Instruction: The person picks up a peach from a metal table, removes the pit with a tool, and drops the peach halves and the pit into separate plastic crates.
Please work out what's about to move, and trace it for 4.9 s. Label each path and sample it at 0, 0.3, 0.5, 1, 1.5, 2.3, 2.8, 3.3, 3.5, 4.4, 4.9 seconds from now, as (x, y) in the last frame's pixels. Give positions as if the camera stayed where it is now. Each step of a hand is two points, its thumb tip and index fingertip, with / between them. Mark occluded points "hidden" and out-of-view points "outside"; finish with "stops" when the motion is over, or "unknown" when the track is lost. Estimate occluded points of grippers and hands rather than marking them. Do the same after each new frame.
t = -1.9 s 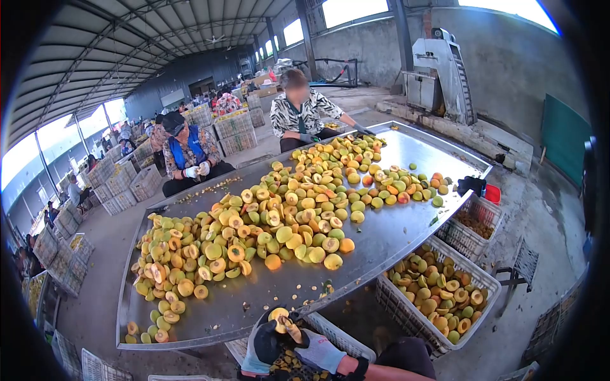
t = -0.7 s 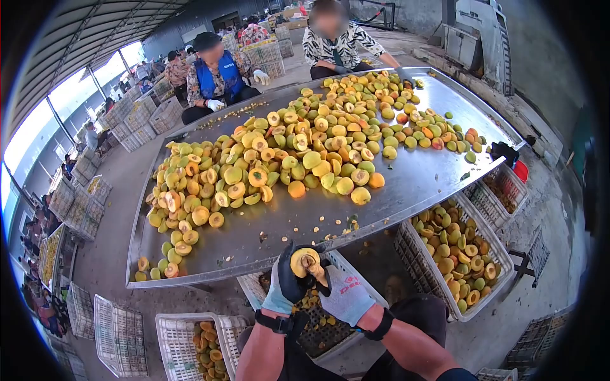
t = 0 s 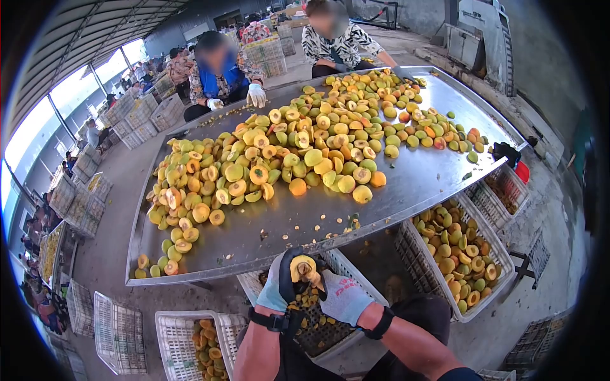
yellow peach half: (302, 267) (300, 267) (300, 273) (309, 275) (315, 267) (315, 259) (310, 267) (309, 274) (306, 271) (304, 261) (295, 254)
left hand: (311, 275)/(308, 262) (311, 277)/(305, 263) (307, 283)/(305, 267) (312, 274)/(312, 267) (323, 264)/(324, 261) (307, 247)/(320, 244) (315, 267)/(315, 261) (315, 270)/(317, 268) (310, 272)/(315, 266) (293, 251)/(307, 251) (286, 245)/(298, 236)
right hand: (323, 295)/(323, 284) (321, 295)/(319, 283) (322, 299)/(320, 286) (323, 307)/(322, 293) (322, 299)/(324, 288) (318, 298)/(317, 287) (322, 299)/(321, 285) (325, 300)/(324, 288) (318, 299)/(318, 289) (303, 298)/(300, 287) (327, 302)/(327, 290)

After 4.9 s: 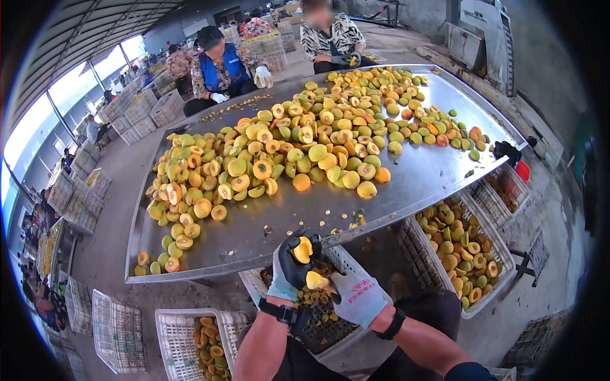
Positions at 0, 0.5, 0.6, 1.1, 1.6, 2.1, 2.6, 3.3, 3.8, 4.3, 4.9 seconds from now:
wooden-handled pitting tool: (322, 283) (333, 281) (327, 283) (332, 283) (336, 279) (329, 275) (319, 281) (322, 270) (317, 276) (318, 275) (315, 280)
yellow peach half: (302, 250) (289, 268) (255, 274) hidden hidden hidden hidden hidden hidden hidden hidden
yellow peach half: (218, 212) (218, 212) (218, 212) (218, 212) (224, 210) (257, 212) (302, 269) (311, 260) (306, 266) (305, 260) (308, 267)
left hand: (293, 241)/(305, 232) (287, 266)/(292, 255) (262, 278)/(262, 272) (204, 249)/(193, 254) (223, 209)/(221, 214) (249, 212)/(259, 216) (314, 275)/(308, 253) (322, 266)/(319, 250) (305, 260)/(313, 254) (304, 256)/(305, 247) (304, 254)/(317, 258)
right hand: (335, 298)/(336, 286) (344, 292)/(344, 282) (344, 294)/(343, 282) (348, 293)/(348, 287) (348, 287)/(350, 281) (337, 291)/(341, 283) (327, 299)/(330, 287) (327, 292)/(332, 278) (325, 297)/(328, 287) (316, 299)/(312, 282) (321, 299)/(324, 287)

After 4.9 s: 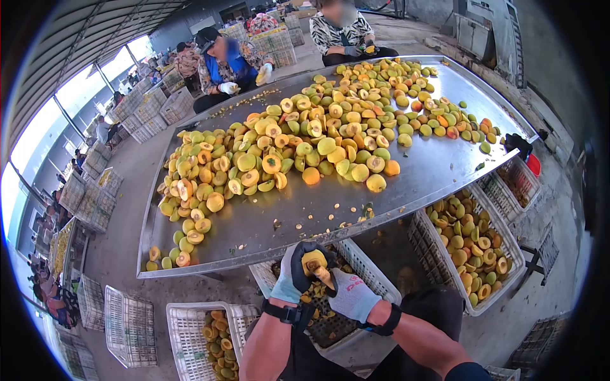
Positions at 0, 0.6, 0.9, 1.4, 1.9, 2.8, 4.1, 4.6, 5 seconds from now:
yellow peach half: (314, 261) (315, 258) (310, 256) (309, 256) (309, 256) (247, 280) hidden hidden hidden
yellow peach half: (203, 225) (203, 225) (203, 225) (203, 225) (203, 225) (203, 225) (235, 224) (297, 258) (316, 252)
left hand: (311, 248)/(324, 251) (318, 253)/(325, 251) (310, 249)/(315, 244) (295, 247)/(307, 242) (297, 245)/(310, 240) (246, 272)/(246, 265) (234, 213)/(235, 215) (309, 259)/(299, 248) (313, 245)/(323, 237)
right hand: (327, 293)/(330, 281) (327, 291)/(330, 277) (320, 290)/(323, 278) (319, 294)/(314, 277) (316, 296)/(312, 281) (346, 291)/(344, 280) (335, 288)/(338, 282) unknown

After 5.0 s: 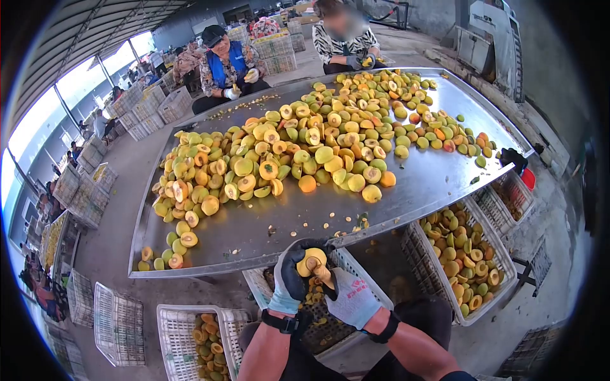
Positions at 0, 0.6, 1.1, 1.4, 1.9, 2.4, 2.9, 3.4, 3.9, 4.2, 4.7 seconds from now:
wooden-handled pitting tool: (322, 273) (317, 274) (316, 274) (315, 278) (313, 279) (312, 274) (310, 274) (314, 281) (307, 279) stops
yellow peach half: (312, 261) (305, 262) (301, 263) (300, 265) (301, 267) (301, 263) (299, 264) (303, 270) (299, 265) (301, 263) (296, 263)
left hand: (309, 253)/(319, 246) (295, 254)/(312, 252) (313, 260)/(313, 255) (300, 261)/(311, 259) (297, 260)/(308, 260) (288, 253)/(305, 253) (293, 256)/(306, 254) (305, 266)/(311, 262) (285, 256)/(305, 256) (283, 256)/(304, 253) (287, 261)/(296, 253)
right hand: (326, 291)/(332, 281) (320, 295)/(325, 284) (320, 295)/(325, 284) (319, 298)/(323, 287) (318, 298)/(322, 289) (314, 295)/(316, 284) (312, 295)/(316, 284) (320, 301)/(322, 287) (313, 297)/(314, 285) (320, 293)/(322, 282) (310, 293)/(313, 283)

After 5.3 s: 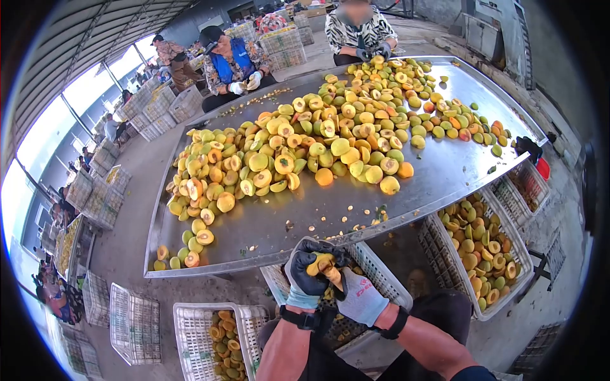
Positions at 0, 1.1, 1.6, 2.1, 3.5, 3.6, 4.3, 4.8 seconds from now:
yellow peach half: (320, 263) (322, 259) (329, 254) (327, 263) (334, 260) (338, 256) (327, 261) (325, 255)
left hand: (312, 258)/(325, 251) (321, 252)/(329, 248) (324, 246)/(331, 238) (333, 262)/(330, 255) (330, 250)/(341, 245) (332, 246)/(345, 242) (320, 253)/(329, 247) (317, 244)/(327, 245)
right hand: (336, 293)/(337, 283) (330, 298)/(328, 281) (336, 294)/(334, 292) (331, 298)/(331, 284) (340, 295)/(338, 291) (340, 289)/(340, 279) (334, 293)/(337, 295) (325, 296)/(327, 296)

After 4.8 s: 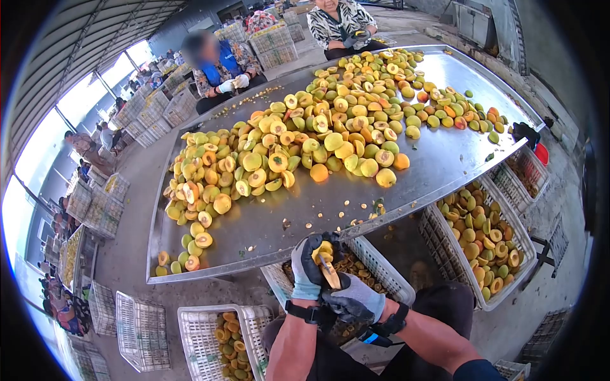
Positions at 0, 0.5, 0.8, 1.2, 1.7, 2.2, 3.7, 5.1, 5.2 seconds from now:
wooden-handled pitting tool: (329, 272) (328, 294) (340, 277) (348, 274) (341, 288) (335, 292) (339, 270) (332, 265) (331, 265)
yellow peach half: (322, 252) (299, 246) (314, 260) (319, 274) (255, 284) hidden hidden hidden hidden
orange-red peach half: (193, 263) (193, 263) (193, 263) (193, 263) (193, 263) (190, 262) (323, 256) stops
left hand: (314, 242)/(324, 242) (291, 233)/(301, 229) (310, 240)/(322, 247) (328, 276)/(325, 268) (267, 285)/(260, 277) (186, 265)/(178, 265) (300, 252)/(324, 243) (310, 252)/(327, 242) (308, 252)/(326, 242)
right hand: (323, 294)/(326, 294) (333, 317)/(336, 310) (354, 298)/(357, 284) (365, 291)/(364, 283) (358, 297)/(357, 289) (346, 301)/(347, 291) (345, 290)/(350, 274) (334, 288)/(339, 277) (335, 288)/(339, 278)

